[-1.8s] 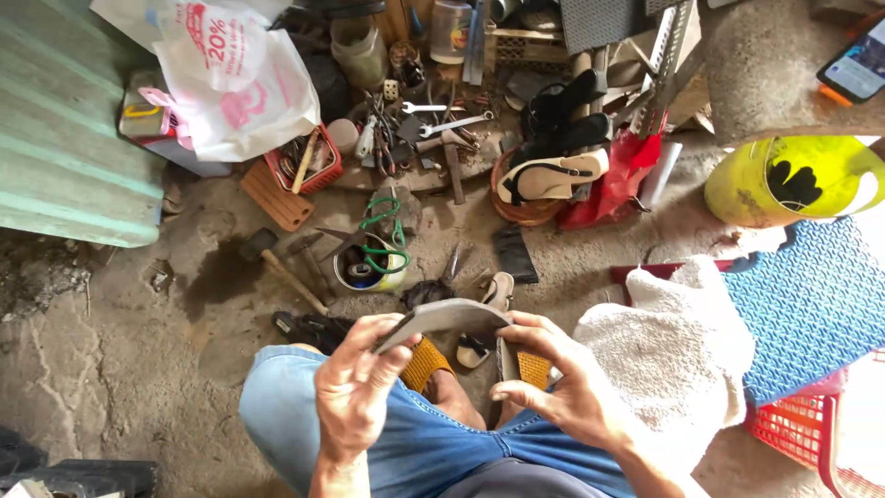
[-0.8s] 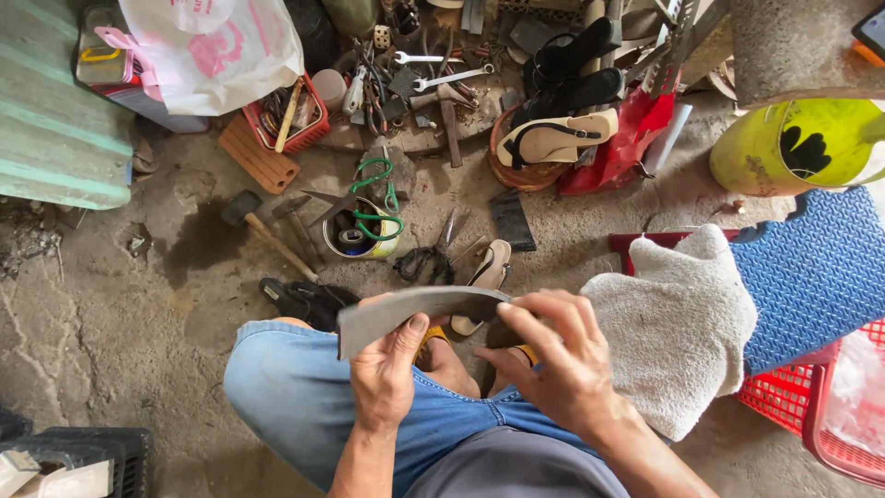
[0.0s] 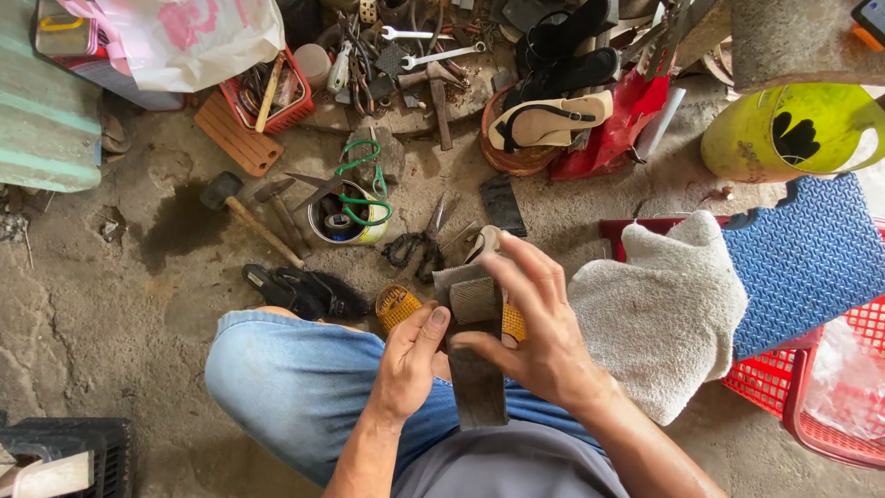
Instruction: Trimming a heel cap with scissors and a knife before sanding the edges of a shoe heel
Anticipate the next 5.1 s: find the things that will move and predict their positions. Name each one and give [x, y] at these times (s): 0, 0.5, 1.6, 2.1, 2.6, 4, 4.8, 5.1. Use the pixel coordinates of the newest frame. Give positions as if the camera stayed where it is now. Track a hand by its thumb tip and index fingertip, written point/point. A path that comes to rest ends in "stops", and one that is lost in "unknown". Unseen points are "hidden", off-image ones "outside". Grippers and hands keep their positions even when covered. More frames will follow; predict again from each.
gray rubber strip: [476, 353] [480, 348] [490, 364] [488, 368] [487, 367] [482, 374] [463, 390] [472, 303]
small square heel cap: [473, 300] [484, 298] [485, 306] [484, 317] [482, 314] [486, 327] [494, 322] [533, 278]
left hand: [443, 311]/[464, 322] [478, 341]/[458, 282] [472, 326]/[475, 284] [473, 331]/[481, 289] [471, 331]/[480, 286] [472, 345]/[482, 308] [481, 320]/[477, 313] [449, 293]/[458, 274]
right hand: [461, 340]/[488, 257] [508, 299]/[502, 297] [512, 314]/[482, 297] [513, 324]/[480, 304] [510, 322]/[476, 303] [501, 341]/[477, 312] [495, 328]/[490, 319] [544, 280]/[541, 276]

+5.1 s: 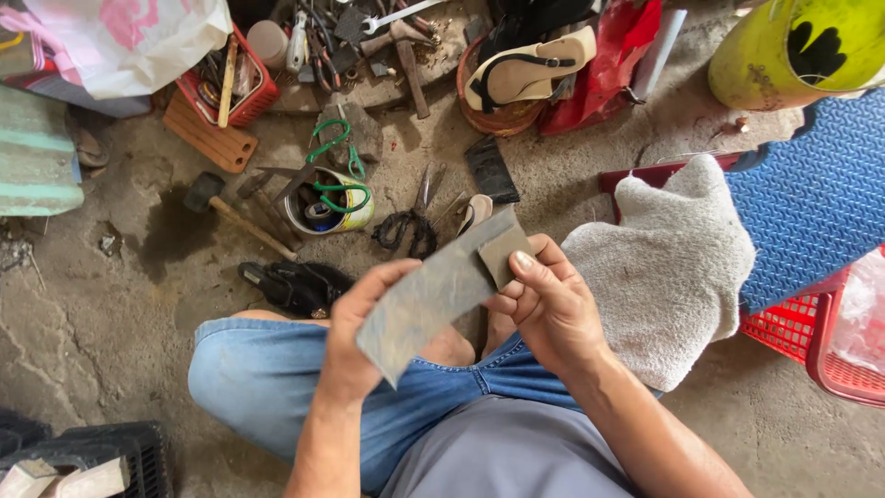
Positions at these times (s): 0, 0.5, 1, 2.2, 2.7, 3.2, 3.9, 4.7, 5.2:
gray rubber strip: [440, 293] [404, 265] [428, 204] [438, 119] [438, 108] [446, 169] [449, 245] [450, 240] [418, 274]
small square heel cap: [506, 257] [478, 266] [500, 238] [491, 134] [492, 131] [507, 198] [525, 272] [525, 261] [495, 279]
thin white marking pen: [454, 203] [454, 203] hidden hidden [422, 188] [399, 284] [490, 322] [471, 362] [489, 330]
left hand: [409, 289]/[422, 264] [463, 277]/[452, 273] [437, 277]/[422, 241] [448, 228]/[447, 237] [426, 196]/[423, 194] [414, 276]/[415, 254] [496, 347]/[502, 307] [496, 367]/[492, 344] [505, 342]/[507, 321]
right hand: [517, 259]/[515, 254] [484, 275]/[484, 274] [495, 243]/[503, 217] [491, 136]/[491, 115] [489, 133]/[490, 116] [508, 206]/[504, 177] [523, 282]/[527, 253] [528, 274]/[529, 245] [505, 295]/[500, 270]

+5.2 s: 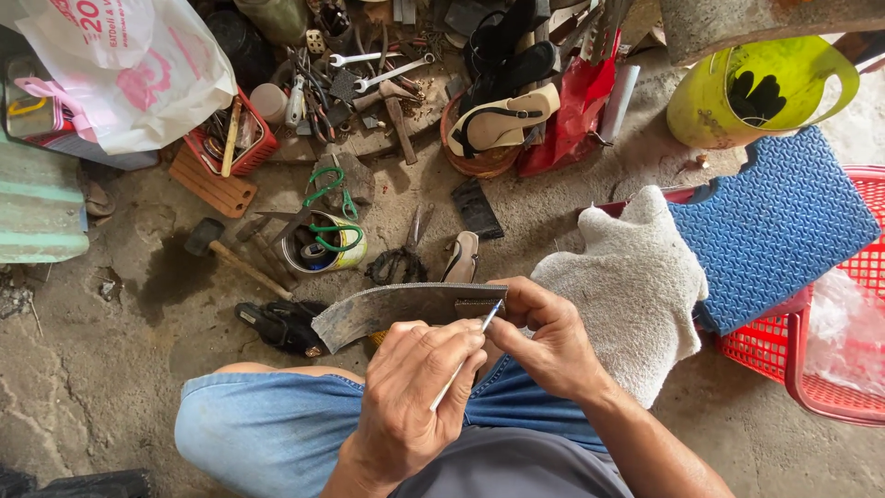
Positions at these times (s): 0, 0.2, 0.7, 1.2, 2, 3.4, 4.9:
gray rubber strip: [404, 304] [406, 303] [411, 299] [436, 281] [484, 203] [475, 204] [396, 301]
small square heel cap: [474, 307] [476, 307] [483, 303] [501, 295] [504, 281] [490, 281] [463, 245]
thin white marking pen: [466, 351] [461, 343] [464, 351] [409, 353] [461, 331] [496, 346] [333, 283]
left hand: [477, 359]/[479, 340] [465, 353]/[468, 333] [469, 359]/[473, 339] [425, 353]/[424, 340] [465, 340]/[471, 314] [498, 343]/[510, 321] [354, 270]/[364, 276]
right hand: [484, 321]/[479, 299] [483, 322]/[479, 297] [487, 322]/[485, 300] [500, 308]/[500, 277] [501, 286]/[500, 245] [497, 282]/[495, 259] [448, 238]/[465, 216]

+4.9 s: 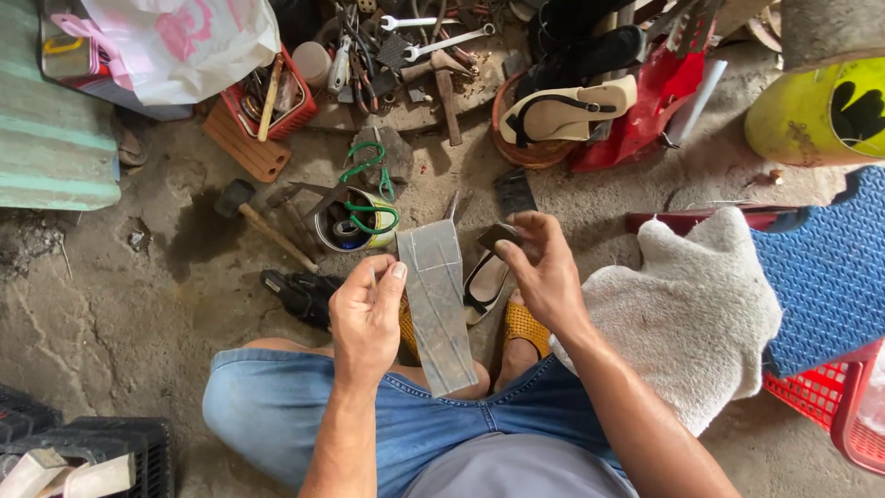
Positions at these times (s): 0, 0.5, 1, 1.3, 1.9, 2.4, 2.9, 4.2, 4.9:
gray rubber strip: [437, 307] [516, 199] [524, 129] [520, 136] [534, 113] [508, 209] [479, 287] [490, 321] [512, 327]
small square heel cap: [498, 238] [496, 223] [494, 208] stops
thin white marking pen: [373, 281] [435, 260] [469, 249] stops
black-handled scissors: [454, 210] [454, 210] [454, 210] [438, 219] [459, 228] [441, 388] [459, 410] [475, 404] [483, 403]
left hand: [396, 269]/[405, 275] [410, 193]/[435, 208] [447, 238]/[442, 234] [444, 268]/[422, 258] [449, 271]/[448, 263] [460, 383]/[473, 346] [487, 420]/[480, 356] [506, 442]/[489, 368] [505, 432]/[497, 388]
right hand: [498, 244]/[518, 219] [564, 178]/[577, 160] [565, 158]/[574, 146] [567, 169]/[571, 160] [576, 150]/[580, 143] [550, 264]/[548, 244] [531, 333]/[536, 313] [546, 365]/[537, 354] [547, 368]/[544, 374]

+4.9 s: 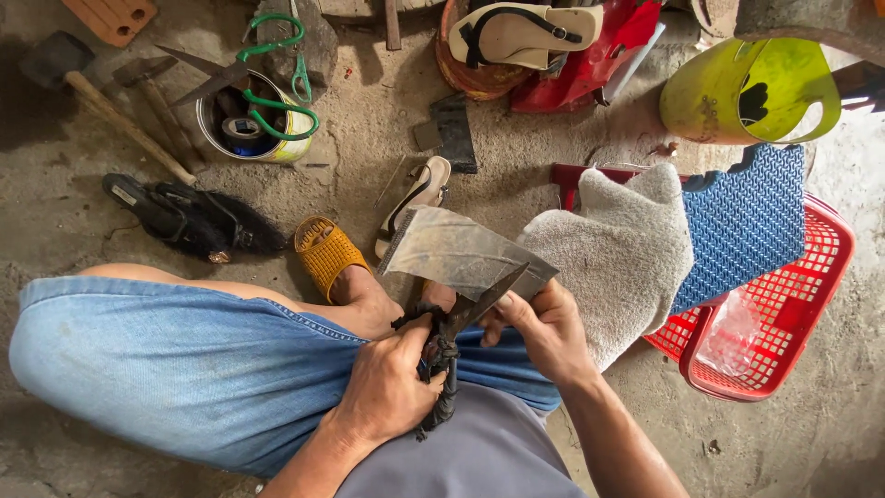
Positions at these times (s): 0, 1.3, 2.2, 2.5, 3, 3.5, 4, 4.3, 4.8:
gray rubber strip: [465, 255] [446, 274] [450, 260] [448, 245] [449, 256] [446, 248] [447, 268] stops
left hand: [437, 366]/[434, 321] [439, 376]/[445, 317] [453, 367]/[452, 318] [455, 350]/[451, 323] [440, 378]/[445, 302] [443, 365]/[438, 353] [439, 371]/[449, 314] [447, 366]/[447, 303] [441, 362]/[444, 325]
right hand: [501, 298]/[494, 305] [492, 325]/[485, 349] [492, 319]/[494, 333] [492, 299]/[491, 313] [497, 312]/[502, 343] [496, 294]/[496, 289] [495, 319]/[497, 342] [497, 323]/[500, 338] [489, 307]/[483, 313]

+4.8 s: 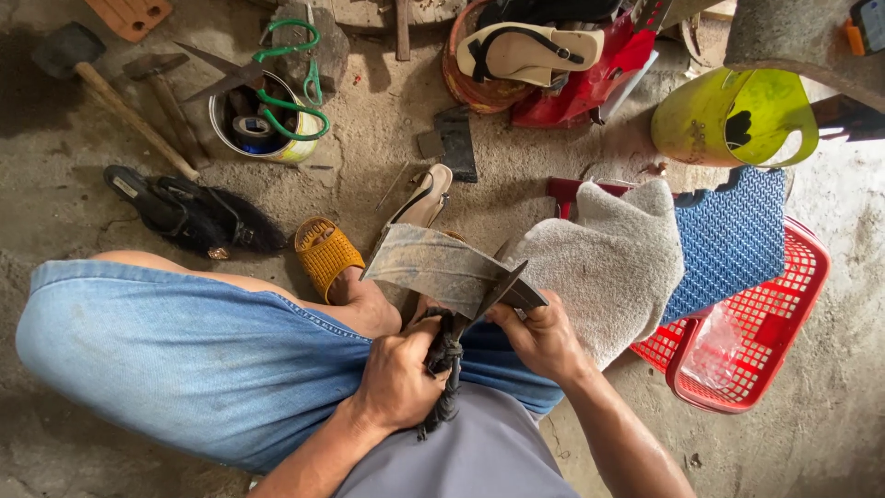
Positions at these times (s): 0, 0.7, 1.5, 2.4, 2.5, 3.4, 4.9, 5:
left hand: [441, 362]/[446, 325] [438, 355]/[443, 332] [442, 357]/[448, 321] [459, 354]/[449, 323] [457, 354]/[450, 325] [458, 375]/[454, 320] [449, 362]/[445, 337] [450, 359]/[450, 338]
right hand: [491, 308]/[485, 314] [491, 311]/[486, 318] [489, 311]/[488, 336] [498, 321]/[498, 338] [500, 319]/[502, 336] [506, 311]/[502, 329] [496, 331]/[483, 333] [496, 334]/[484, 336]

